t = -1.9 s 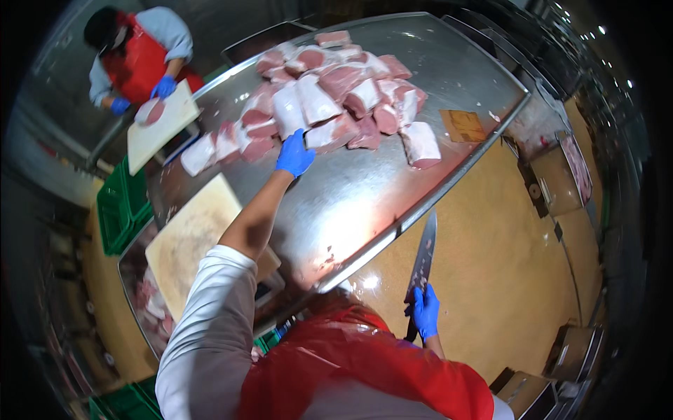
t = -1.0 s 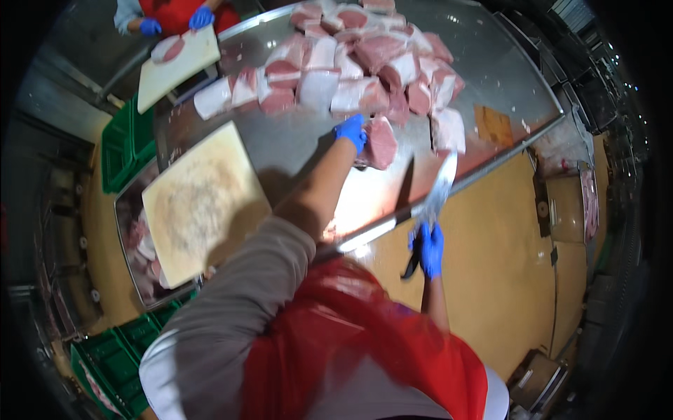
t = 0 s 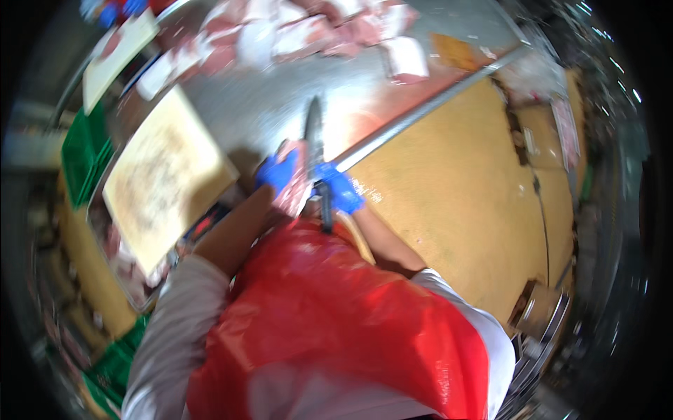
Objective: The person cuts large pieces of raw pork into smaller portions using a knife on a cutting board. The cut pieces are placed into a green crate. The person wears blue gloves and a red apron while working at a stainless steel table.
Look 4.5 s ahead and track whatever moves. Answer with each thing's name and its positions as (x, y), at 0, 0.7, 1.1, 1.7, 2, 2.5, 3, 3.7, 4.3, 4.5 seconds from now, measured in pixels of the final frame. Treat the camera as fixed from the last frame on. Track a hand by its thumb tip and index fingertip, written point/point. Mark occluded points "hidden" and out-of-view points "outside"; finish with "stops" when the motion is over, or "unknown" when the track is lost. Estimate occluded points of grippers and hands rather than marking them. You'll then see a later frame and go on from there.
large black-handled knife: (317, 160) (168, 123) (193, 137) (163, 185) (131, 219) (209, 172) (159, 221) (146, 213) (165, 204) (124, 210)
long fat-capped pork loin piece: (293, 178) (152, 177) (155, 191) (149, 201) (147, 202) (147, 202) (152, 196) (140, 209) (148, 209) (144, 213)
pork trimming: hidden hidden hidden hidden hidden hidden (161, 230) (171, 261) (177, 308) hidden
left hand: (296, 150)/(288, 164) (107, 166)/(130, 150) (126, 250)/(126, 243) (163, 227)/(153, 222) (189, 261)/(184, 253) (164, 237)/(155, 237) (162, 223)/(147, 234) (171, 265)/(166, 267) (177, 309)/(171, 305) (158, 235)/(154, 237)
right hand: (321, 169)/(316, 169) (171, 128)/(159, 128) (204, 153)/(199, 145) (181, 198)/(190, 191) (154, 218)/(152, 210) (255, 185)/(244, 177) (192, 220)/(183, 213) (179, 220)/(173, 215) (209, 232)/(197, 225) (151, 228)/(144, 221)

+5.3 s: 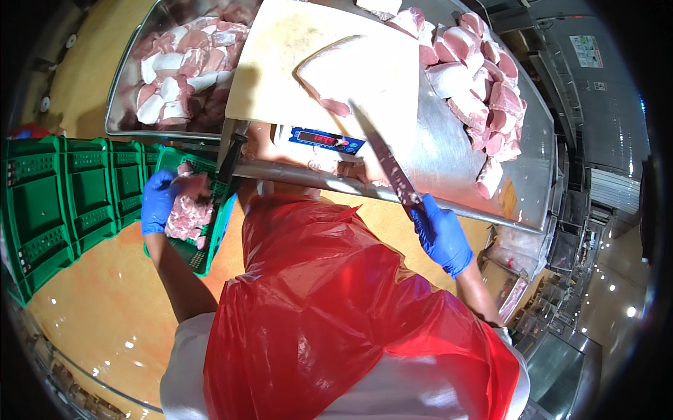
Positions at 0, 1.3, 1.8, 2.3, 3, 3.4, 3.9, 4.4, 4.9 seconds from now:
large black-handled knife: (393, 170) (383, 127) (361, 126) (330, 105) (310, 64) (336, 141) (330, 116) (306, 91) (357, 155)
long fat-capped pork loin piece: (342, 73) (342, 73) (342, 73) (342, 73) (342, 73) (342, 73) (347, 79) (353, 87) (353, 87)
left hand: (178, 185)/(175, 181) (333, 127)/(329, 117) (336, 131)/(332, 130) (318, 140)/(317, 138) (185, 150)/(182, 141) (241, 118)/(242, 105) (298, 85)/(297, 85) (294, 83)/(291, 88) (298, 101)/(293, 87)
right hand: (415, 209)/(420, 202) (399, 171)/(403, 170) (400, 154)/(399, 146) (373, 137)/(377, 131) (312, 103)/(320, 87) (359, 194)/(362, 181) (339, 171)/(348, 159) (307, 142)/(318, 118) (384, 202)/(384, 188)

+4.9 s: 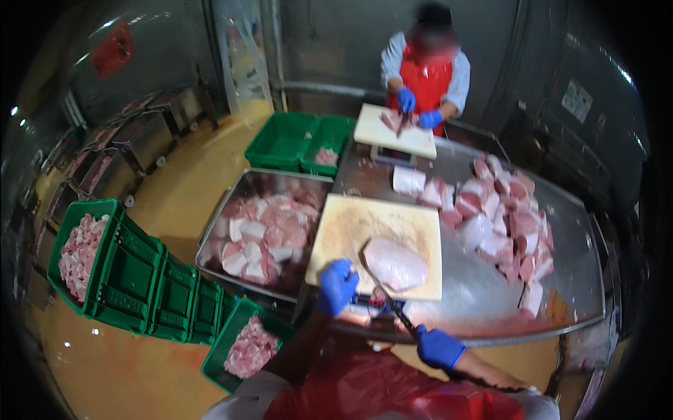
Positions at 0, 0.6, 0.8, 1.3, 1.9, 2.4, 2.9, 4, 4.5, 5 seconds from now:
large black-handled knife: (397, 311) (392, 286) (386, 296) (451, 249) (414, 275) (368, 248) (436, 308) (427, 289) (367, 262) (448, 282)
long fat-capped pork loin piece: (395, 264) (395, 264) (395, 264) (395, 264) (380, 255) (387, 253) (383, 258) stops
pork trimming: hidden hidden hidden hidden hidden hidden (357, 276) (349, 274) (360, 274) (260, 349)
left hand: (354, 276)/(350, 266) (363, 284)/(361, 288) (364, 291)/(363, 292) (251, 323)/(245, 309) (352, 227)/(356, 214) (369, 273)/(363, 279) (341, 280)/(337, 283) (352, 270)/(344, 264) (357, 268)/(349, 267) (247, 330)/(240, 319)
right hand: (421, 341)/(421, 332) (414, 331)/(415, 318) (410, 324)/(409, 315) (451, 261)/(447, 267) (419, 288)/(412, 284) (381, 267)/(386, 263) (463, 321)/(465, 313) (444, 321)/(447, 313) (384, 290)/(388, 281) (455, 307)/(458, 306)

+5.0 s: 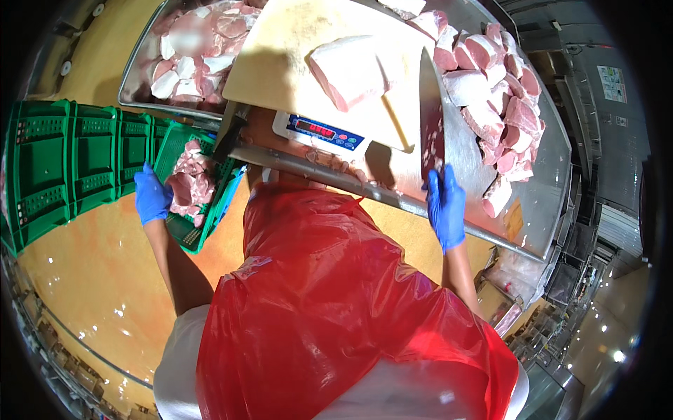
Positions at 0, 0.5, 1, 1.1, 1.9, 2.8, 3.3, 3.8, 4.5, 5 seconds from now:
large black-handled knife: (432, 136) (441, 75) (321, 52) (299, 50) (330, 74) (447, 99) (380, 51) (403, 63) (417, 258) (396, 268)
long fat-capped pork loin piece: (350, 71) (357, 69) (346, 54) (350, 54) (346, 56) (346, 56) (340, 45) hidden hidden hidden
wide fat-capped pork loin piece: (496, 196) (496, 196) (496, 196) (496, 196) (496, 196) (496, 196) (496, 196) (496, 196) (493, 178) (480, 166)
pork trimming: hidden hidden hidden hidden (308, 94) (160, 177) hidden hidden hidden hidden
left hand: (164, 168)/(156, 155) (352, 87)/(345, 49) (314, 81)/(305, 82) (315, 83)/(305, 87) (285, 101)/(280, 102) (161, 176)/(156, 162) (161, 196)/(156, 186) (222, 77)/(228, 64) (466, 185)/(485, 171) (476, 175)/(489, 151)
right hand: (431, 175)/(435, 174) (435, 107)/(435, 103) (348, 87)/(353, 78) (331, 80)/(336, 71) (366, 117)/(362, 99) (437, 111)/(431, 107) (381, 44)/(374, 36) (396, 88)/(387, 92) (406, 258)/(401, 256) (390, 265)/(386, 263)

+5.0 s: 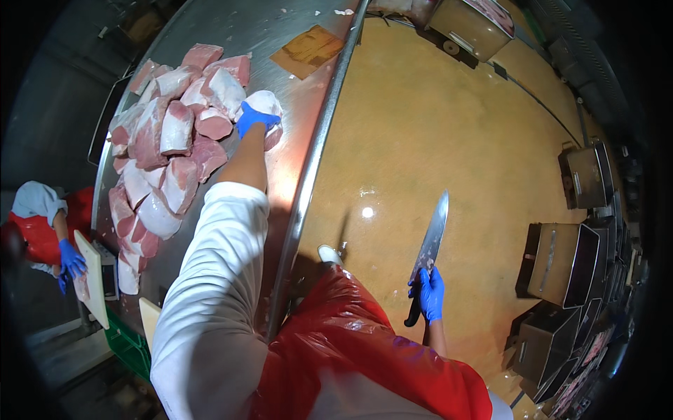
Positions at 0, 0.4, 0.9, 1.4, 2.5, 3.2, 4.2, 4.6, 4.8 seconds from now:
large black-handled knife: (428, 255) (411, 221) (314, 250) outside outside (203, 419) outside outside outside
wide fat-capped pork loin piece: (263, 118) (249, 206) outside outside outside outside outside outside outside
left hand: (278, 120)/(238, 107) (252, 208)/(248, 188) (218, 411)/outside outside outside outside outside outside outside
right hand: (422, 269)/(419, 271) (410, 234)/(408, 236) (329, 262)/(328, 260) outside outside outside/(226, 418) outside outside outside

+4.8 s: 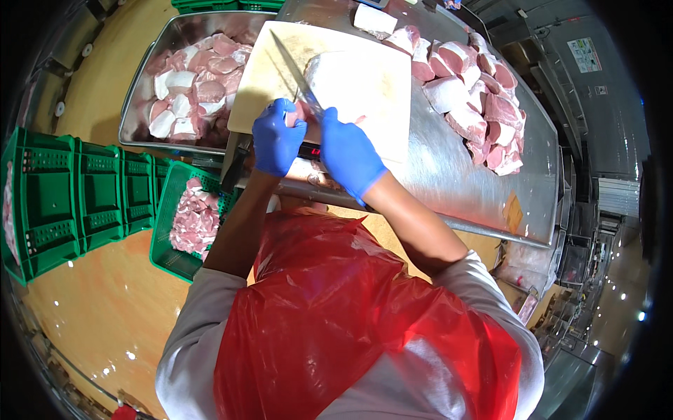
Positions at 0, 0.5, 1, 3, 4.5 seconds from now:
large black-handled knife: (309, 97) (384, 137) (379, 130) (409, 67) (390, 111)
pork trimming: (294, 113) (176, 195) hidden hidden hidden
left hand: (300, 118)/(293, 112) (179, 188)/(174, 183) (216, 164)/(214, 154) (310, 126)/(309, 121) (336, 131)/(340, 120)
right hand: (330, 143)/(333, 129) (411, 169)/(415, 166) (416, 143)/(414, 133) (401, 73)/(396, 72) (415, 150)/(423, 147)

